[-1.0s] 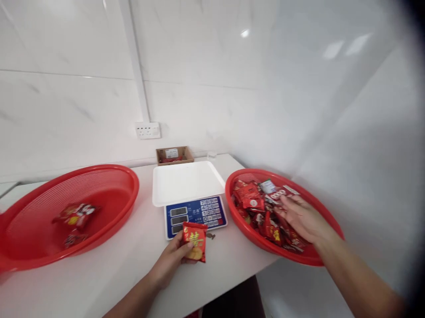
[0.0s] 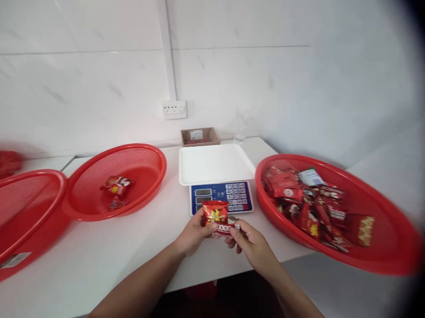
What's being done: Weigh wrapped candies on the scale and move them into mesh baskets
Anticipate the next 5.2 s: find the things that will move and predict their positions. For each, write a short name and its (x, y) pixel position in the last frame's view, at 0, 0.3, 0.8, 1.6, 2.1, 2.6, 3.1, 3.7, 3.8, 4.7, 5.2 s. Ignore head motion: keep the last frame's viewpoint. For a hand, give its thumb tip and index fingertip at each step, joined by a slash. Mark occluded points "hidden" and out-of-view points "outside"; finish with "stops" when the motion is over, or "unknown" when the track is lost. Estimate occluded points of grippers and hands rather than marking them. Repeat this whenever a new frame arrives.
dark red candy with white label: hidden hidden hidden hidden (347, 187) (353, 204) (354, 201) (352, 200) (351, 199) hidden hidden
right hand: (229, 227)/(228, 236) (282, 221)/(274, 222) (318, 215)/(303, 199) (313, 229)/(293, 208) (326, 190)/(324, 180) (346, 179)/(333, 181) (351, 179)/(332, 178) (355, 177)/(331, 177) (352, 177)/(328, 176) (317, 242)/(303, 211) (320, 230)/(300, 215)

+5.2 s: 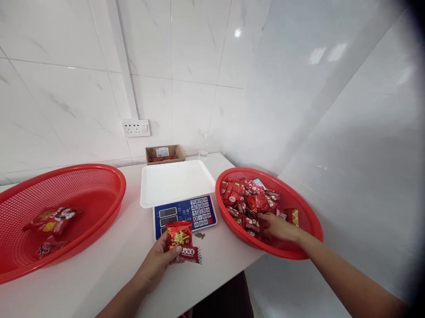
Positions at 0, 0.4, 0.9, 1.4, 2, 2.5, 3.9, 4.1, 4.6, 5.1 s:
red packet with round white logo: (260, 203) (264, 201) (258, 202) (263, 194) hidden hidden hidden hidden hidden hidden
red snack packet with cartoon print: hidden hidden hidden hidden (269, 211) (269, 211) (268, 220) (266, 215) (261, 202) (250, 204)
right hand: (267, 232)/(253, 221) (262, 204)/(262, 204) (261, 205)/(261, 197) (270, 200)/(266, 191) (264, 238)/(260, 233) (265, 244)/(261, 238) (266, 226)/(260, 211) (264, 208)/(261, 202) (268, 200)/(267, 191) (274, 198)/(275, 189)

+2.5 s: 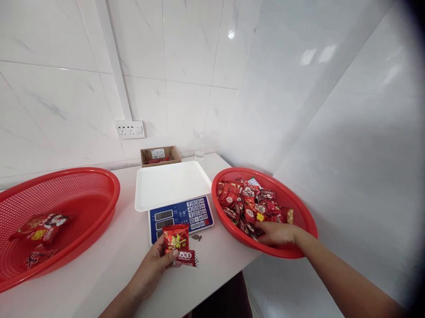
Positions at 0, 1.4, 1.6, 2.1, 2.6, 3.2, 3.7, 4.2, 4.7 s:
red snack packet with cartoon print: (264, 215) (264, 221) (262, 216) (255, 204) (243, 207) stops
right hand: (261, 244)/(258, 238) (262, 226)/(257, 211) (260, 209)/(257, 202) (264, 200)/(262, 191) (269, 198)/(271, 189) (264, 222)/(263, 205) (258, 204)/(256, 201) (267, 223)/(265, 222) unknown

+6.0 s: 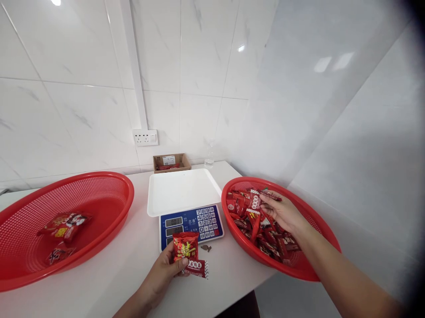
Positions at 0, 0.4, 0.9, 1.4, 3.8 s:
red and yellow square snack packet: (185, 247) (185, 247) (186, 247) (187, 247) (168, 186)
dark red candy with white label: (195, 267) (196, 267) (197, 267) (197, 265) (190, 199)
left hand: (188, 257)/(188, 241) (188, 256)/(188, 242) (188, 257)/(188, 241) (189, 258)/(188, 242) (190, 222)/(191, 202)
right hand: (259, 196)/(261, 194) (262, 197)/(262, 192) (258, 198)/(265, 180) (271, 195)/(279, 182) unknown

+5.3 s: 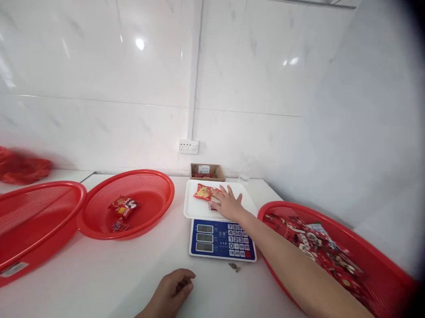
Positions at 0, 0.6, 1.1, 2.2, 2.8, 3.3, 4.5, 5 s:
dark red candy with white heart label: hidden (324, 275) (324, 271) (237, 201) stops
right hand: (211, 201)/(213, 190) (315, 267)/(305, 248) (319, 270)/(303, 258) (206, 203)/(210, 191) (240, 204)/(235, 198) (316, 291)/(311, 267) (367, 288)/(344, 267) (326, 256)/(331, 262)

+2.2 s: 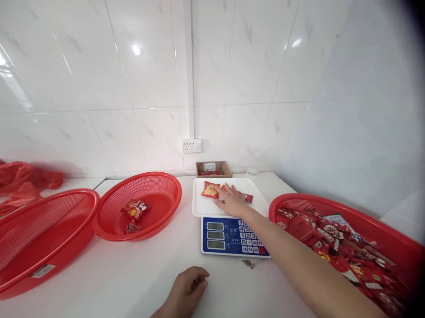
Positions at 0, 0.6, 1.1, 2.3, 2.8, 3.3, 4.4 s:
small red candy with gold ends: hidden hidden hidden hidden (351, 247) (310, 214) hidden
left hand: (205, 280)/(209, 278) (206, 282)/(209, 280) (210, 279)/(210, 279) (209, 278)/(210, 277) (209, 279)/(209, 278) (206, 283)/(209, 279) (206, 290)/(212, 281)
right hand: (213, 200)/(216, 187) (248, 198)/(243, 193) (339, 284)/(331, 259) (397, 279)/(369, 258) (348, 247)/(354, 253) (321, 216)/(318, 217) (212, 198)/(214, 188)

